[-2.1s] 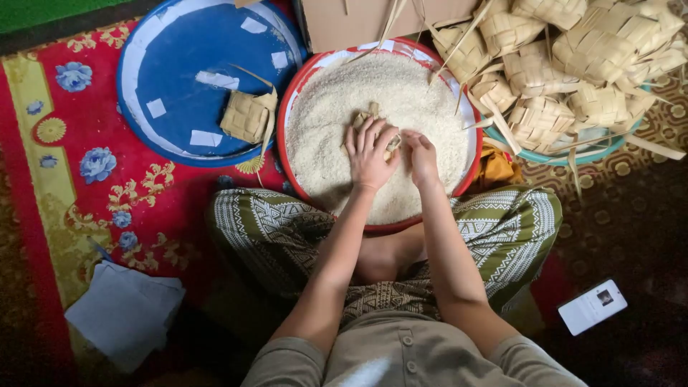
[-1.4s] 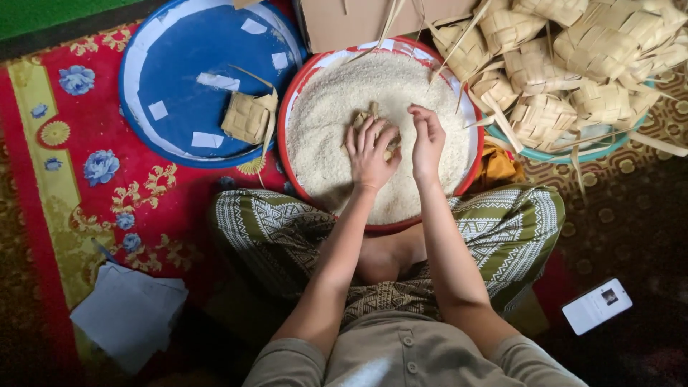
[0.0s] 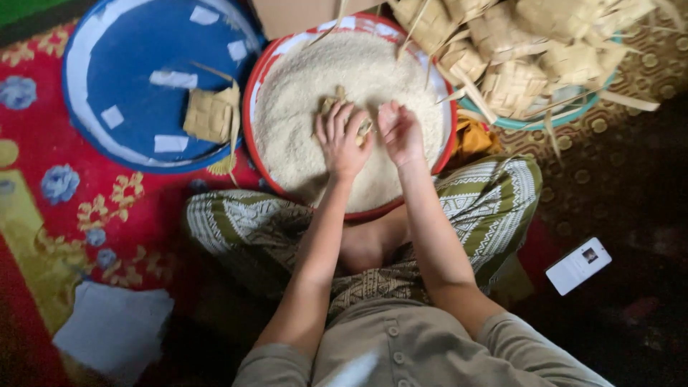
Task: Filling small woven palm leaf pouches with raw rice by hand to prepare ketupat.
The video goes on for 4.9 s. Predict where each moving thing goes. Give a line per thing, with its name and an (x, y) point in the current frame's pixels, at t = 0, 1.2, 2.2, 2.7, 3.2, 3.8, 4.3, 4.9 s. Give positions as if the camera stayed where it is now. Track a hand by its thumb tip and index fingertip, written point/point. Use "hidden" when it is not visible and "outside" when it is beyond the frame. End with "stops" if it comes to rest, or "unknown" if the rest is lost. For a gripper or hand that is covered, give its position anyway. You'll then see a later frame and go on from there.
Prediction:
right hand: (402, 107)/(392, 101) (363, 94)/(347, 98) (419, 104)/(409, 102) (405, 80)/(384, 95) (380, 81)/(358, 98) (408, 104)/(398, 98) (395, 84)/(369, 95) (409, 110)/(398, 106)

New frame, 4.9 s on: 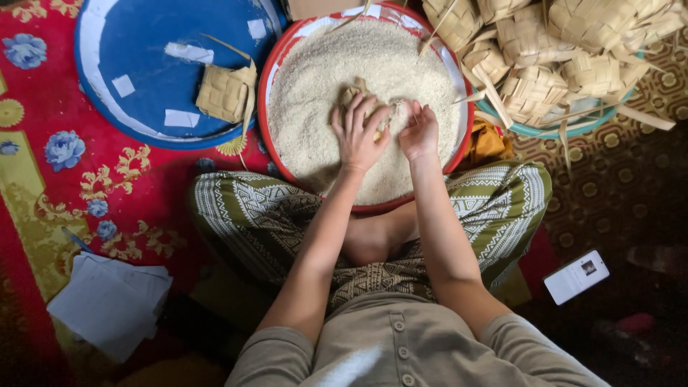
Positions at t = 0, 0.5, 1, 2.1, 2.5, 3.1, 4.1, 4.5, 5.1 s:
right hand: (427, 105)/(416, 100) (420, 87)/(399, 90) (413, 105)/(407, 100) (425, 110)/(417, 102) (413, 89)/(391, 88) (422, 105)/(415, 97) (430, 103)/(420, 94) (400, 88)/(386, 82) (431, 105)/(422, 95)

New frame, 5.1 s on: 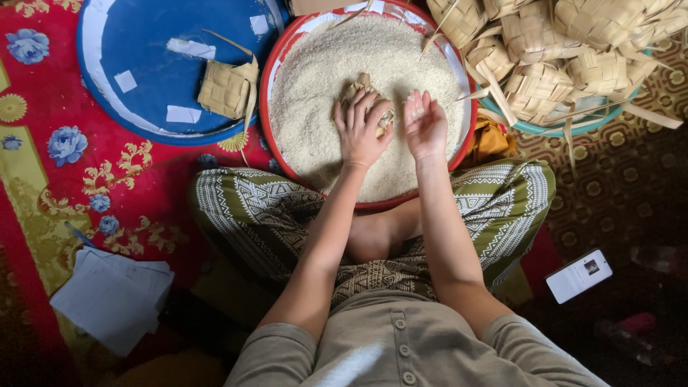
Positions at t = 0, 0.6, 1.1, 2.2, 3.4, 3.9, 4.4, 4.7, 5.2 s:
right hand: (433, 102)/(424, 92) (405, 98)/(395, 94) (427, 83)/(409, 79) (410, 88)/(391, 80) (411, 97)/(404, 88) (418, 87)/(404, 78) (414, 104)/(407, 97) (425, 89)/(412, 84) (403, 106)/(399, 101)

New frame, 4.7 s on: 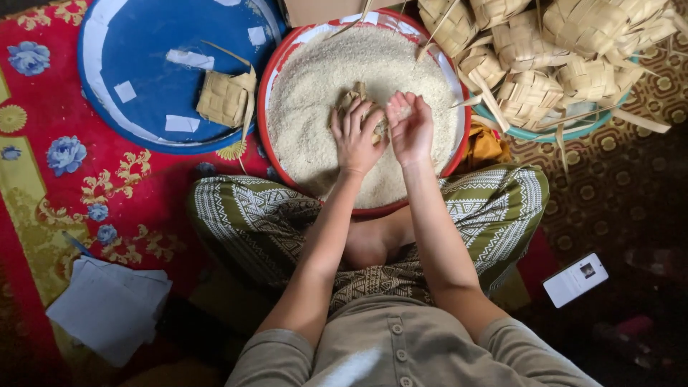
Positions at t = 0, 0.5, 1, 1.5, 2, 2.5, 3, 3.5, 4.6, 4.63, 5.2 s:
right hand: (419, 97)/(406, 92) (398, 114)/(394, 108) (414, 94)/(399, 90) (411, 109)/(405, 102) (405, 97)/(388, 96) (414, 114)/(408, 106) (411, 96)/(393, 88) (421, 109)/(411, 100) (426, 98)/(415, 93) (424, 97)/(411, 92) (396, 107)/(388, 102)

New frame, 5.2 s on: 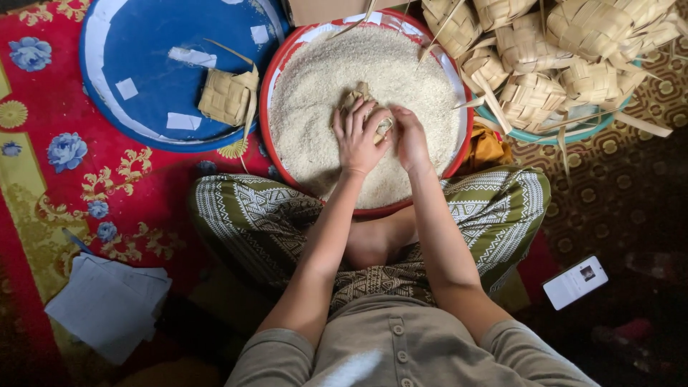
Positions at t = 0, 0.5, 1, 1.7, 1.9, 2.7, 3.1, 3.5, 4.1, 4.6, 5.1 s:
right hand: (398, 106)/(390, 101) (414, 93)/(396, 92) (417, 111)/(409, 103) (406, 108)/(399, 99) (415, 112)/(408, 102) (415, 113)/(405, 103) (415, 97)/(398, 90) (410, 111)/(404, 105) (414, 100)/(402, 94) (422, 108)/(410, 101) (413, 104)/(404, 98)

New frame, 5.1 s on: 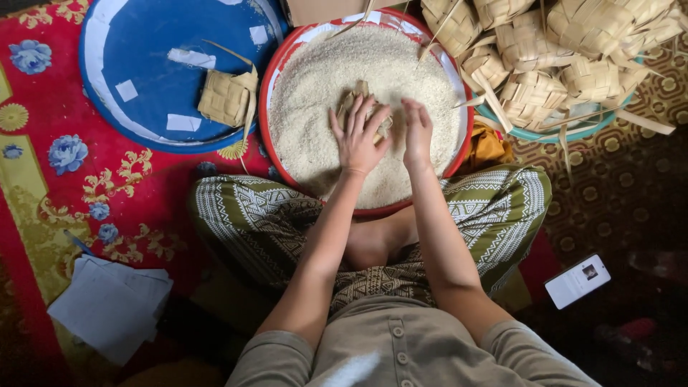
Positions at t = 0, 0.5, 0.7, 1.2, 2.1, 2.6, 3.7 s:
woven palm leaf pouch: (362, 110) (362, 113) (366, 121) (366, 121) (366, 121) (366, 121) (378, 86)
left hand: (387, 129)/(389, 107) (391, 129)/(389, 102) (381, 107)/(369, 80) (299, 77)/(308, 62) (288, 83)/(302, 71) (373, 67)/(361, 57) (368, 65)/(372, 48)
right hand: (412, 101)/(402, 96) (421, 95)/(409, 88) (402, 97)/(386, 89) (370, 139)/(366, 97) (352, 125)/(340, 97) (405, 105)/(403, 102) (401, 115)/(393, 101)

